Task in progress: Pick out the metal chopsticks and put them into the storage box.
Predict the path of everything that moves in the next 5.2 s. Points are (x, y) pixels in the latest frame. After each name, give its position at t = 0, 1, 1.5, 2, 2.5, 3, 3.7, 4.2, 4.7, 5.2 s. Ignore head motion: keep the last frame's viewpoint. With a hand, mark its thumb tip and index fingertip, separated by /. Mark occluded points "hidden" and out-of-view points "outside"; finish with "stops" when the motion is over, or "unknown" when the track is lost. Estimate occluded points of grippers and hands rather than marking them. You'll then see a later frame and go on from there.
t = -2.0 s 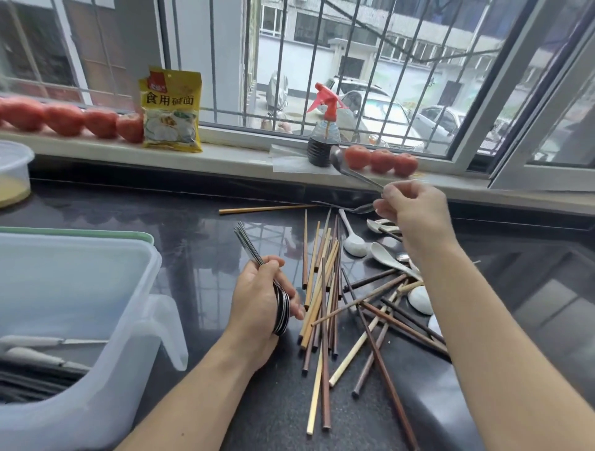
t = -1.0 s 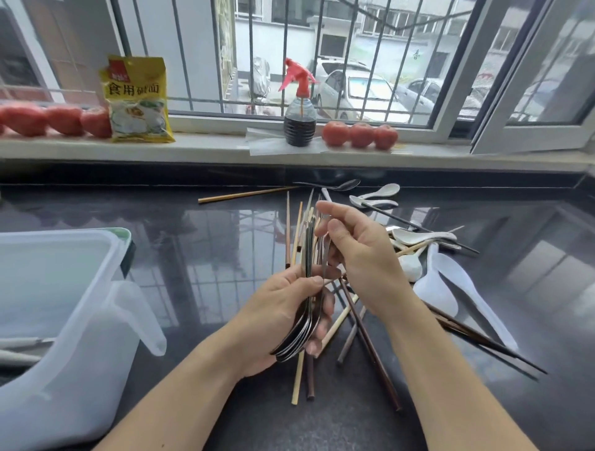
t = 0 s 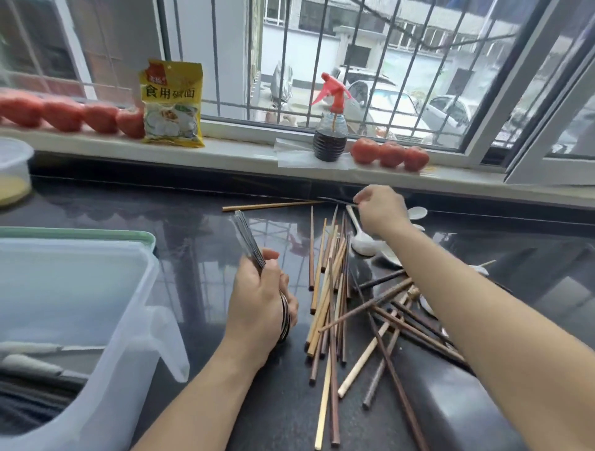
bunch of metal spoons: (265, 273) (277, 284) (283, 282) (297, 294) (278, 285) (289, 294) outside hidden outside outside
metal spoon: (346, 202) (298, 240) (295, 282) hidden hidden hidden hidden hidden hidden hidden
metal spoon: hidden (427, 268) (427, 268) (427, 268) (417, 233) (408, 201) hidden hidden hidden hidden
translucent plastic storage box: (65, 335) (65, 335) (65, 335) (65, 335) (65, 335) (65, 335) (65, 335) (65, 335) (40, 338) (75, 383)
left hand: (272, 263)/(277, 259) (284, 265)/(286, 255) (287, 266)/(296, 253) (310, 276)/(310, 264) (286, 284)/(280, 271) (300, 264)/(302, 280) (212, 405)/outside unknown
right hand: (365, 204)/(351, 201) (337, 266)/(331, 247) (318, 327)/(305, 297) (324, 337)/(296, 296) (422, 254)/(417, 256) (411, 205)/(408, 211) unknown

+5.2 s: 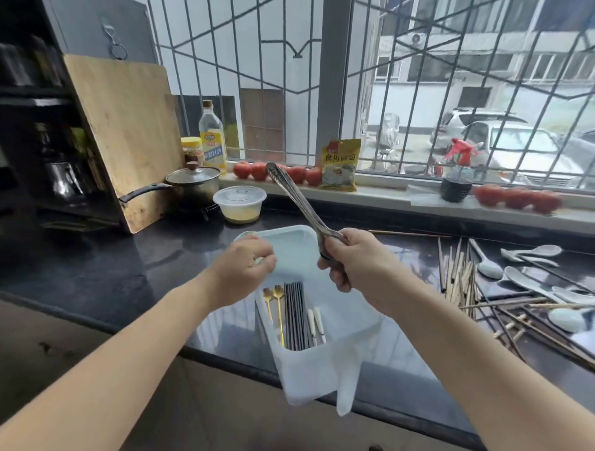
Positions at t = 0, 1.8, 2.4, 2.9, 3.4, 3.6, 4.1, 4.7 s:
bunch of metal spoons: (310, 214) (254, 195) (284, 204) (289, 207) (295, 211) (303, 214) (298, 210) (277, 205)
translucent plastic storage box: (307, 312) (319, 305) stops
left hand: (273, 257)/(265, 273) (275, 210)/(280, 219) (299, 217)/(297, 230) unknown
right hand: (328, 239)/(325, 252) (324, 304)/(323, 304) (333, 321)/(333, 325) (329, 312)/(330, 313) (322, 276)/(309, 280) (319, 206)/(316, 218) (315, 216)/(312, 224) (332, 301)/(333, 300)

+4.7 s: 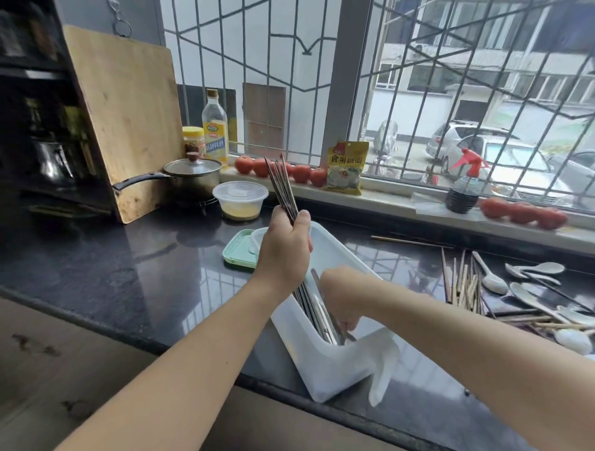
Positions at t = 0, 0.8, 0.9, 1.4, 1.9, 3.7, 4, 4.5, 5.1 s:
bunch of metal spoons: (289, 205) (298, 207) (299, 206) (320, 214) (321, 216) (303, 205) (316, 214) (317, 213) (295, 203)
left hand: (301, 208)/(301, 222) (310, 218)/(311, 225) (309, 219)/(309, 226) (332, 227)/(328, 237) (330, 227)/(329, 237) (310, 215)/(309, 230) (329, 221)/(326, 237) (329, 222)/(328, 236) (305, 211)/(306, 228)
right hand: (338, 310)/(339, 309) (337, 302)/(322, 309) (343, 255)/(325, 260) (333, 221)/(323, 229) (335, 223)/(325, 232) (345, 323)/(343, 324) (337, 214)/(331, 225) (339, 219)/(330, 230) (328, 316)/(333, 320)

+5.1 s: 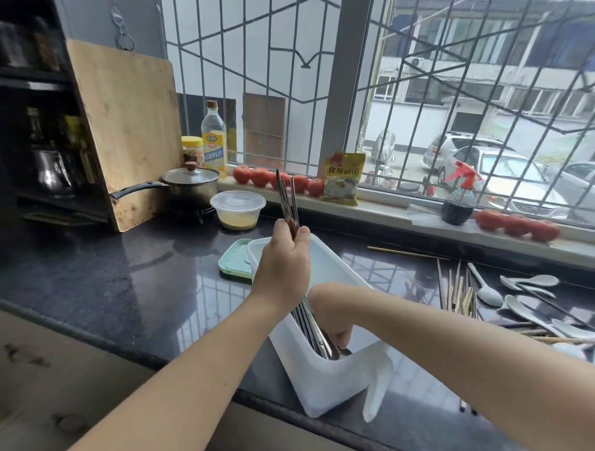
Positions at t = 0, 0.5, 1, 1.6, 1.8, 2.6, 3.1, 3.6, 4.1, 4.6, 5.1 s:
bunch of metal spoons: (291, 216) (295, 217) (300, 219) (319, 227) (318, 227) (314, 226) (308, 227) (305, 227) (308, 228) (273, 219) (277, 216)
left hand: (301, 224)/(301, 240) (304, 226)/(304, 245) (308, 228)/(309, 246) (329, 239)/(328, 252) (328, 236)/(330, 249) (323, 240)/(320, 248) (330, 235)/(321, 243) (328, 237)/(316, 246) (333, 237)/(316, 248) (292, 217)/(288, 227) (294, 217)/(294, 230)
right hand: (323, 329)/(329, 333) (329, 342)/(333, 342) (341, 323)/(336, 331) (324, 230)/(319, 242) (325, 230)/(319, 242) (326, 233)/(323, 243) (324, 229)/(316, 238) (322, 232)/(317, 239) (329, 234)/(324, 242) (362, 192)/(357, 203) (310, 337)/(320, 342)

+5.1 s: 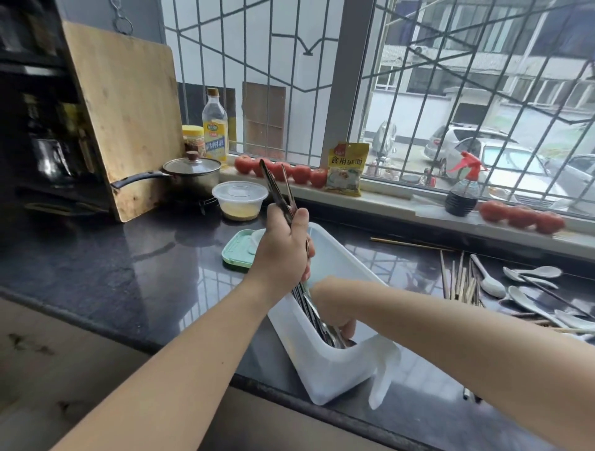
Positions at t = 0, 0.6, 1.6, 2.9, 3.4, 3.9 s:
bunch of metal spoons: (283, 205) (314, 217) (295, 212) (302, 217) (286, 208) (296, 210)
left hand: (300, 206)/(300, 219) (330, 213)/(331, 229) (314, 213)/(310, 224) (318, 219)/(324, 208) (297, 210)/(305, 226) (306, 213)/(309, 229)
right hand: (315, 326)/(324, 332) (322, 216)/(319, 223) (331, 310)/(331, 320) (315, 263)/(301, 269) (346, 304)/(350, 310) (339, 331)/(354, 336)

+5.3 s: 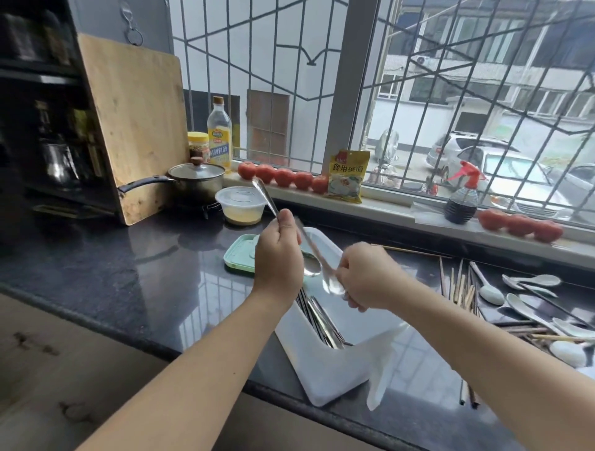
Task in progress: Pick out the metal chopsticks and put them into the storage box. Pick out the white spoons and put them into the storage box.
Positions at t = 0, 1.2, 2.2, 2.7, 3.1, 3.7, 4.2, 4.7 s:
white ceramic spoon: (527, 311) (527, 311) (527, 311) (527, 311) (527, 311) (527, 311) (521, 305) (524, 288)
left hand: (280, 207)/(296, 239) (299, 212)/(308, 245) (318, 238)/(321, 256) (326, 249)/(323, 266) (454, 260)/(463, 285) (509, 313)/(514, 314) (481, 310)/(487, 308) (478, 301)/(484, 303)
right hand: (344, 282)/(344, 290) (331, 334)/(335, 332) (343, 325)/(346, 335) (335, 330)/(342, 338) (478, 327)/(461, 333) outside (541, 315)/(535, 314) (540, 299)/(529, 295)

